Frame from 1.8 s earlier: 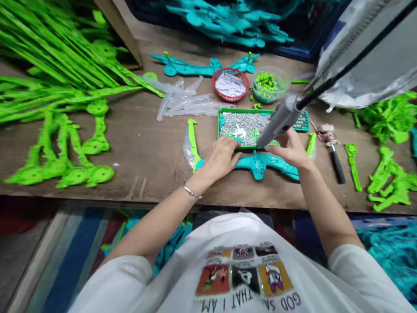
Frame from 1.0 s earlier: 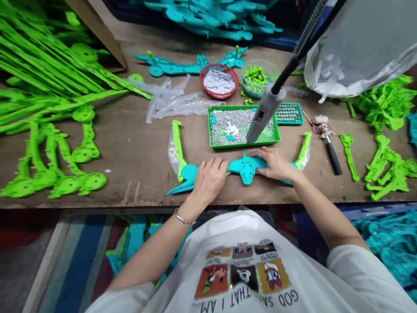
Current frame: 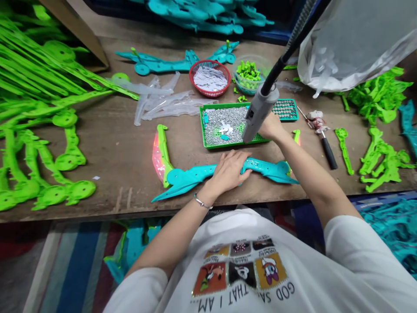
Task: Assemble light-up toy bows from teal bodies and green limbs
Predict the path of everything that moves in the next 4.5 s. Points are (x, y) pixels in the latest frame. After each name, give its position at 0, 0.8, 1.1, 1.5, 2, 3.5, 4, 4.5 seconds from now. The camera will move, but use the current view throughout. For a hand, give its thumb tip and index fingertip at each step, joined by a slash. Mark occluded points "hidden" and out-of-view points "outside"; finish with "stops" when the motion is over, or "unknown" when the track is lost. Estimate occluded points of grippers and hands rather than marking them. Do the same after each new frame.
teal toy bow with green limbs: (233, 166) (240, 166) (240, 165) (240, 165) (240, 166) (242, 150) (241, 152) (224, 169)
left hand: (249, 170)/(252, 155) (250, 168)/(248, 158) (251, 169)/(248, 156) (251, 170)/(248, 157) (251, 169)/(248, 157) (249, 166)/(246, 140) (169, 170)/(168, 152) (162, 191)/(162, 172)
right hand: (253, 123)/(255, 121) (270, 158)/(264, 158) (265, 165)/(264, 166) (267, 165)/(265, 165) (262, 165)/(262, 163) (297, 160)/(296, 152) (299, 162)/(303, 151) (284, 188)/(281, 188)

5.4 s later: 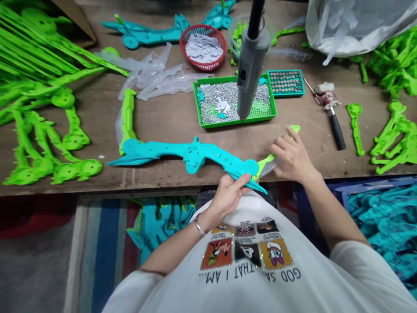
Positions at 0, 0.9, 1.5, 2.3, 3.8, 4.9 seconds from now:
teal toy bow with green limbs: (194, 155) (215, 159) (203, 157) (224, 156) (210, 153) (196, 154)
left hand: (252, 173)/(251, 172) (200, 185)/(205, 187) (150, 178)/(172, 171) (174, 170)/(183, 169) (226, 160)/(226, 151) (271, 163)/(270, 156)
right hand: (273, 159)/(265, 152) (264, 150)/(251, 144) (198, 166)/(180, 159) (133, 172)/(144, 164) (240, 160)/(234, 151) (277, 166)/(286, 154)

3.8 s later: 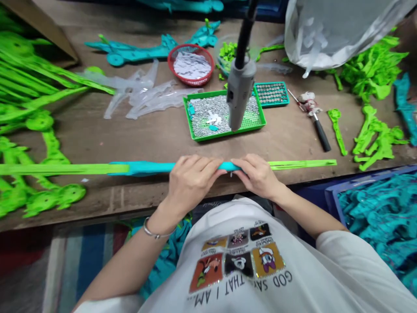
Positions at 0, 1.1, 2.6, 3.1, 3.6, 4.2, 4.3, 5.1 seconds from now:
teal toy bow with green limbs: (207, 167) (192, 169) (199, 162) (199, 166) (201, 176) (222, 187) (224, 192) (226, 210)
cloth-wrapped hammer with black handle: (315, 120) (315, 120) (315, 120) (315, 120) (315, 120) (318, 123) (317, 122) (333, 188)
left hand: (223, 173)/(223, 164) (267, 171)/(265, 165) (284, 168)/(271, 174) (276, 177)/(269, 169) (217, 182)/(226, 160) (208, 192)/(223, 174) (211, 199)/(225, 181) (216, 217)/(227, 198)
right hand: (237, 171)/(230, 163) (272, 174)/(280, 162) (284, 160)/(281, 157) (282, 168)/(282, 161) (292, 175)/(293, 168) (321, 123)/(325, 117) (316, 124)/(319, 116) (327, 197)/(326, 181)

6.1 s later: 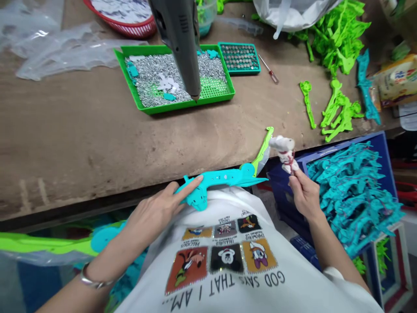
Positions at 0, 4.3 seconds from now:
cloth-wrapped hammer with black handle: (295, 172) (282, 96)
right hand: (290, 181)/(289, 166) (264, 125)/(269, 112)

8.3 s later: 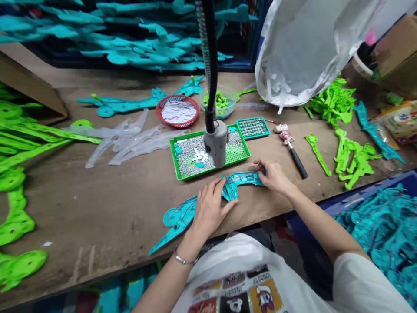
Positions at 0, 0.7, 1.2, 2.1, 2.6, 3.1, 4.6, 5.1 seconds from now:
left hand: (235, 198)/(228, 178) (234, 200)/(230, 181) (233, 200)/(229, 185) (235, 200)/(225, 178) (236, 200)/(226, 177) (236, 202)/(226, 178) (232, 204)/(221, 180) (230, 206)/(221, 181)
right hand: (261, 172)/(254, 163) (259, 199)/(255, 198) (274, 137)/(269, 135) (267, 130)/(264, 130) (254, 175)/(253, 175) (256, 179)/(251, 179) (250, 178)/(255, 178) (249, 183)/(247, 183)

